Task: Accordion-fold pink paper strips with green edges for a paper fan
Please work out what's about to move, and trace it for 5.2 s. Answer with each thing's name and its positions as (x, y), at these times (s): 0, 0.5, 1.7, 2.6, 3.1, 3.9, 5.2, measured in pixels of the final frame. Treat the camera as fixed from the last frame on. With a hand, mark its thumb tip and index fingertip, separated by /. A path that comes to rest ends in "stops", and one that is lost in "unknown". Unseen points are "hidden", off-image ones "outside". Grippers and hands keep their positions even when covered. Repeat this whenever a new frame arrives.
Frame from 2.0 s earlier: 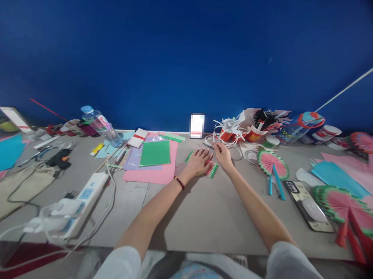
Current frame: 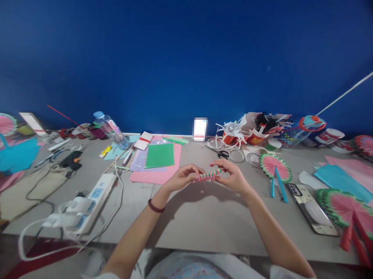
left hand: (200, 176)/(198, 177) (203, 180)/(204, 178) (203, 183)/(205, 178) (203, 182)/(205, 179) (196, 176)/(193, 173) (202, 182)/(203, 177) (202, 182)/(203, 177)
right hand: (211, 177)/(209, 166) (208, 181)/(206, 178) (207, 181)/(204, 178) (207, 181)/(204, 178) (210, 178)/(208, 175) (207, 179)/(204, 177) (206, 181)/(203, 179)

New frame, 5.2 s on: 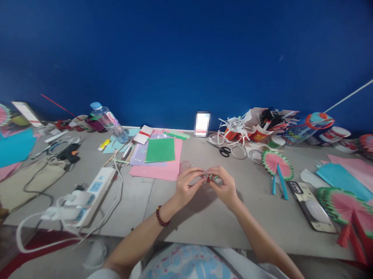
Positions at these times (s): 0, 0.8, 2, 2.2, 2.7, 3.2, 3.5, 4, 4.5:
pleated pink paper with green edges: (209, 177) (206, 175) (205, 177) (205, 178) (205, 178) (205, 172) (202, 172) (204, 176) (205, 176)
left hand: (204, 179)/(205, 174) (203, 178)/(204, 172) (204, 180)/(207, 174) (204, 180)/(207, 175) (203, 179)/(206, 175) (198, 172)/(198, 168) (196, 169)/(195, 162) (201, 177)/(203, 176) (212, 191)/(207, 183)
right hand: (208, 178)/(206, 176) (210, 176)/(208, 173) (209, 179)/(206, 176) (209, 179)/(205, 176) (209, 178)/(206, 177) (207, 179)/(208, 173) (205, 185)/(203, 173) (203, 186)/(208, 180) (212, 180)/(213, 183)

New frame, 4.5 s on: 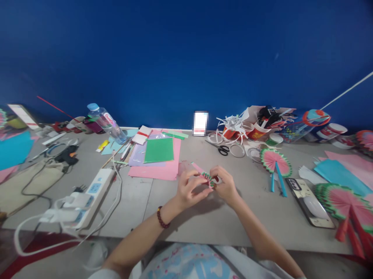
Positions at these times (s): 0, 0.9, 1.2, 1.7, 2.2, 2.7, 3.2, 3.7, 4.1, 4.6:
pleated pink paper with green edges: (203, 174) (202, 170) (203, 171) (202, 170) (203, 168) (204, 169) (202, 170) (200, 167) (202, 167) (203, 168)
left hand: (210, 190)/(205, 181) (201, 179)/(203, 180) (202, 179)/(203, 178) (203, 179)/(204, 177) (203, 180)/(204, 177) (203, 180)/(203, 177) (203, 179)/(205, 177) (201, 178)/(204, 178) (201, 179)/(205, 178) (204, 180)/(205, 177)
right hand: (210, 179)/(211, 182) (208, 177)/(207, 179) (208, 177)/(206, 179) (208, 177)/(206, 178) (208, 177)/(206, 176) (207, 177)/(205, 175) (208, 177)/(206, 178) stops

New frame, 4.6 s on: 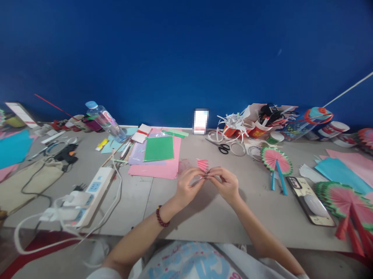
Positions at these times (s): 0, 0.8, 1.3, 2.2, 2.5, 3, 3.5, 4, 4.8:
pleated pink paper with green edges: (203, 167) (205, 172) (206, 168) (202, 172) (202, 177) (201, 174) (201, 181) (207, 179) (209, 173)
left hand: (205, 178)/(205, 176) (203, 175)/(203, 175) (204, 176)/(204, 171) (203, 175)/(204, 172) (204, 180)/(207, 173) (202, 176)/(203, 171) (194, 164)/(191, 161) (195, 172)/(192, 161) (210, 186)/(210, 170)
right hand: (208, 176)/(207, 177) (207, 177)/(206, 177) (207, 175)/(206, 175) (205, 174)/(203, 172) (204, 175)/(201, 175) (206, 176)/(204, 174) (212, 166)/(210, 164) (217, 162)/(217, 161) (208, 154)/(207, 149)

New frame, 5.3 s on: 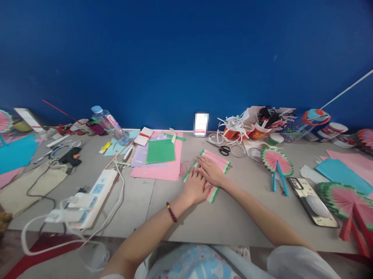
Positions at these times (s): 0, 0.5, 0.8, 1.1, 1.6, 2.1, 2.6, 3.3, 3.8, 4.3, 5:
pleated pink paper with green edges: (210, 174) (208, 176) (208, 175) (207, 175) (208, 175) (204, 179) (204, 178) (205, 166) (204, 166) (204, 166) (209, 150)
left hand: (212, 185)/(209, 171) (207, 191)/(209, 176) (207, 192)/(209, 177) (214, 207)/(210, 178) (202, 172)/(202, 165) (201, 158)/(202, 156) (201, 154)/(201, 154) (194, 146)/(193, 146) (193, 146)/(192, 145) (191, 145)/(192, 143) (201, 140)/(197, 147)
right hand: (198, 169)/(195, 160) (205, 160)/(202, 151) (204, 160)/(204, 149) (211, 156)/(208, 150) (210, 157)/(209, 154) (209, 156)/(205, 153) (217, 154)/(213, 152) (218, 149)/(216, 147) (218, 148)/(218, 151) (220, 147)/(219, 151) (226, 147)/(224, 142)

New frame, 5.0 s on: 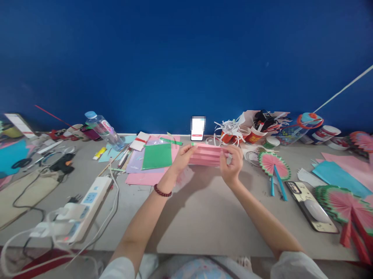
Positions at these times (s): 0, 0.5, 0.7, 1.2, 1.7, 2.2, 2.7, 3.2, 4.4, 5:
pleated pink paper with green edges: (206, 156) (204, 152) (204, 153) (203, 155) (204, 151) (205, 148) (206, 149) (206, 150) (204, 156) (202, 161)
left hand: (197, 145)/(194, 153) (194, 144)/(189, 152) (194, 145)/(189, 151) (193, 144)/(190, 151) (192, 144)/(192, 141) (192, 148)/(192, 142) (191, 146)/(195, 144) (191, 146)/(192, 146) (198, 152)/(200, 154) (200, 154)/(199, 154)
right hand: (223, 152)/(221, 148) (218, 147)/(217, 150) (219, 148)/(216, 149) (218, 149)/(215, 151) (222, 145)/(219, 141) (222, 148)/(221, 144) (226, 146)/(222, 145) (226, 146)/(222, 147) (211, 153)/(207, 151) (204, 154)/(203, 156)

